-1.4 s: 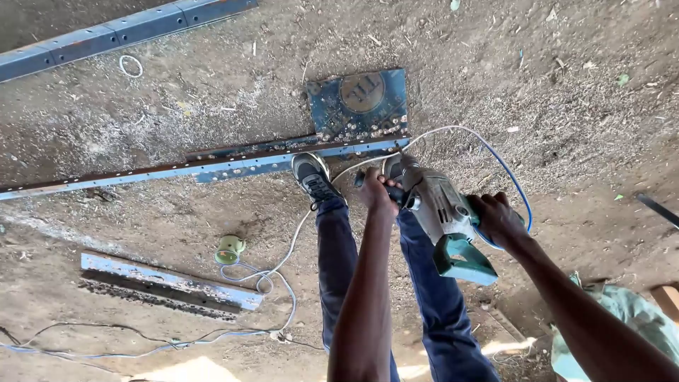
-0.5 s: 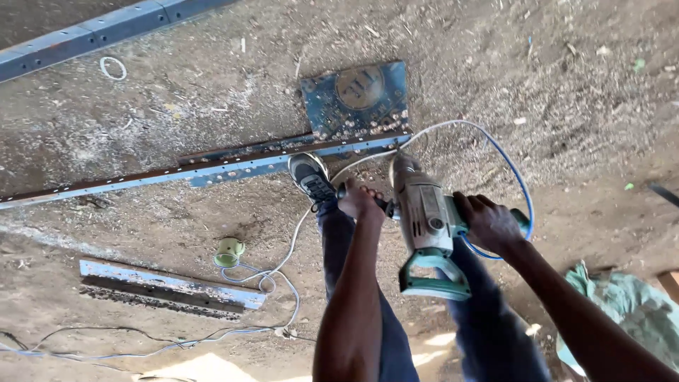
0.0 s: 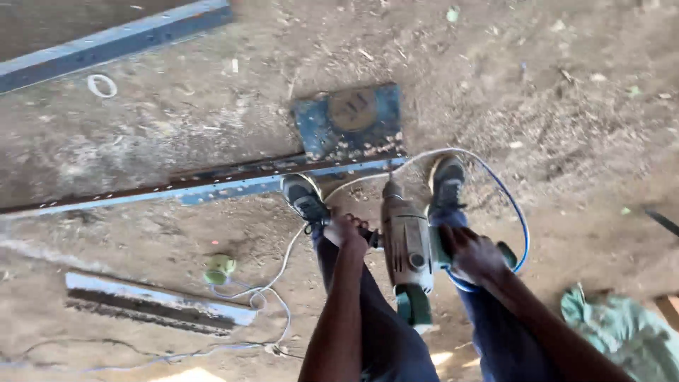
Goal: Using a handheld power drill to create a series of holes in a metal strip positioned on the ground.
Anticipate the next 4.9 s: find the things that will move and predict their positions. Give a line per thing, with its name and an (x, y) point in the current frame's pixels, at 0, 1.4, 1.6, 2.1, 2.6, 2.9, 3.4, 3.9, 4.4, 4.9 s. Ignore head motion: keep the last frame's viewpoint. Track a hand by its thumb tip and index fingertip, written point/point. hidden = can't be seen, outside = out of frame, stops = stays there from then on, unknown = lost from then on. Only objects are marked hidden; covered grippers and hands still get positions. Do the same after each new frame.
grey and green corded power drill: (408, 244) (420, 226) (417, 227) (420, 226) (419, 227) (419, 226) (419, 226) (423, 227) (418, 226) (424, 225)
right hand: (459, 259)/(442, 229) (469, 238)/(450, 203) (470, 239)/(451, 203) (469, 235)/(451, 203) (464, 233)/(451, 204) (465, 234)/(456, 207) (462, 238)/(449, 200) (470, 238)/(453, 205) (467, 236)/(450, 204) (468, 232)/(453, 202)

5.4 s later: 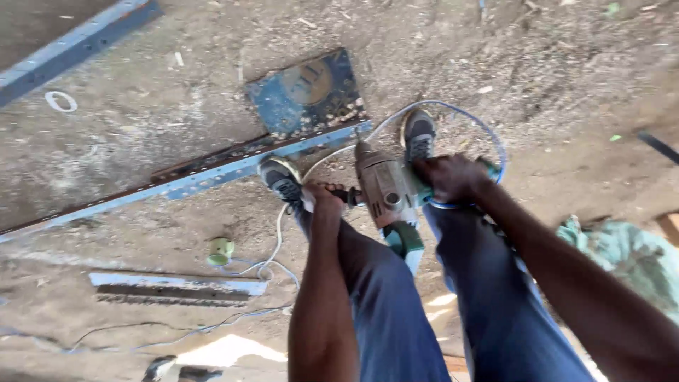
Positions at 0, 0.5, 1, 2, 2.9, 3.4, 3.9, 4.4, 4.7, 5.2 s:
grey and green corded power drill: (386, 193) (395, 199) (373, 200) (366, 201) (365, 201) (360, 203) (361, 198) (356, 200) (357, 195) (359, 194)
left hand: (313, 183)/(322, 185) (319, 179)/(318, 186) (297, 190)/(296, 196) (291, 187)/(292, 191) (289, 195)/(289, 200) (290, 189)/(290, 198) (297, 192)/(302, 193) (293, 187)/(292, 194) (292, 187)/(294, 191) (300, 182)/(300, 186)
right hand: (435, 195)/(415, 163) (445, 210)/(426, 177) (422, 197)/(394, 172) (412, 197)/(381, 168) (412, 196)/(385, 172) (408, 191)/(383, 172) (397, 180)/(380, 169) (398, 192)/(384, 178) (398, 185)/(385, 172) (388, 188)/(381, 168)

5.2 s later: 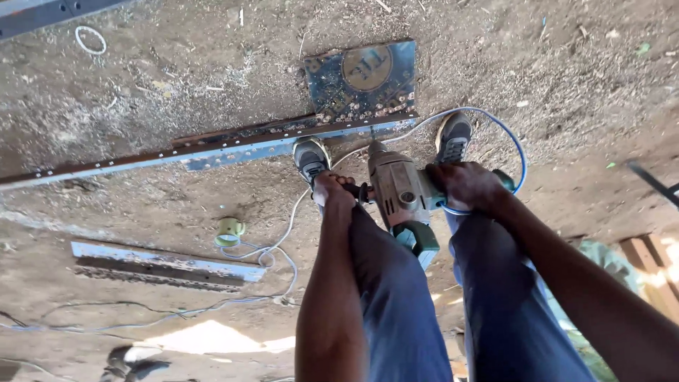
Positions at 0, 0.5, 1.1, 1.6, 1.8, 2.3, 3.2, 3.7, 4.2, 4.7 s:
left hand: (333, 175)/(334, 179) (330, 179)/(333, 184) (326, 176)/(330, 181) (321, 172)/(328, 176) (316, 178)/(328, 178) (320, 175)/(330, 181) (323, 172)/(333, 176) stops

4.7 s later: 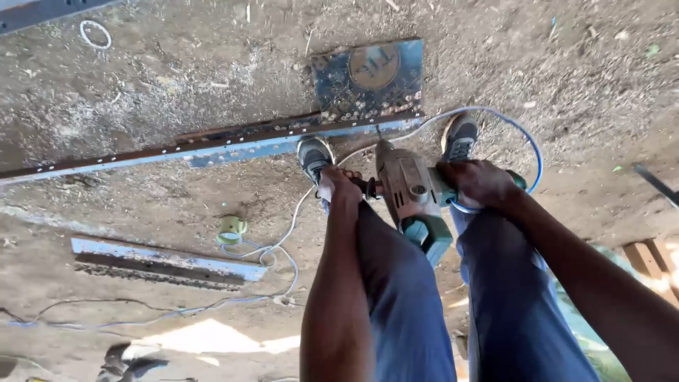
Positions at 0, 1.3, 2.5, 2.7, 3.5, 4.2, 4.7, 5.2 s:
grey and green corded power drill: (408, 188) (399, 191) (396, 196) (398, 193) (399, 189) (396, 200) (434, 228) (424, 210)
left hand: (337, 168)/(343, 172) (322, 172)/(330, 177) (326, 179)/(331, 181) (326, 192)/(329, 176) (326, 176)/(331, 170) (325, 176)/(326, 186) (354, 204)/(355, 216) (348, 181)/(350, 192)
right hand: (449, 196)/(440, 167) (445, 202)/(435, 170) (444, 200)/(439, 178) (447, 195)/(440, 174) (448, 198)/(435, 167) (449, 199)/(440, 182) (486, 237)/(471, 209) (466, 223)/(453, 191)

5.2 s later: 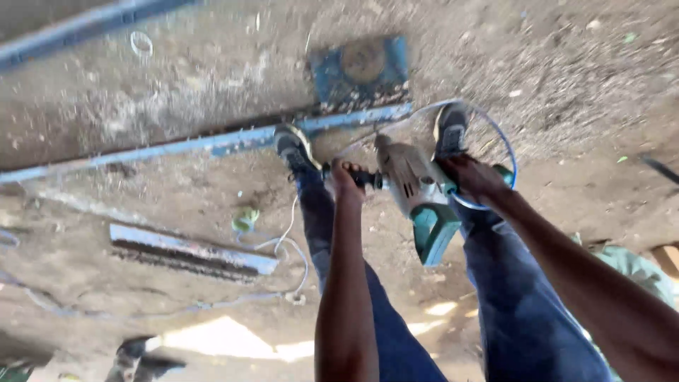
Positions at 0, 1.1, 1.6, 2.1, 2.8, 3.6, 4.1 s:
grey and green corded power drill: (413, 180) (372, 181) (377, 181) (374, 179) (377, 179) (374, 178) (372, 177)
left hand: (345, 157)/(346, 166) (311, 153)/(308, 157) (315, 153)/(311, 156) (314, 152)/(310, 155) (314, 154)/(309, 157) (311, 155)/(309, 159) (307, 153)/(308, 158)
right hand: (453, 192)/(439, 162) (411, 193)/(392, 162) (416, 191)/(398, 163) (410, 184)/(392, 159) stops

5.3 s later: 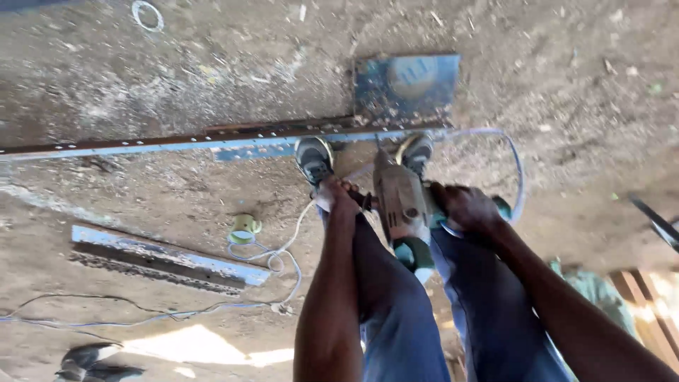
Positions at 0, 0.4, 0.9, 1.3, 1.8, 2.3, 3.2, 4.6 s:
grey and green corded power drill: (402, 206) (405, 203) (403, 201) (407, 202) (404, 201) (405, 200) (406, 200) (368, 199)
left hand: (333, 179)/(338, 185) (337, 174)/(343, 178) (330, 178)/(337, 175) (338, 173)/(343, 178) (334, 172)/(340, 175) (329, 172)/(336, 176) (339, 170)/(344, 174) (320, 174)/(322, 180)
right hand: (454, 216)/(442, 194) (447, 219)/(436, 186) (449, 212)/(436, 186) (453, 214)/(436, 180) (444, 216)/(433, 179) (450, 210)/(434, 179) (450, 209)/(438, 181) (433, 201)/(425, 181)

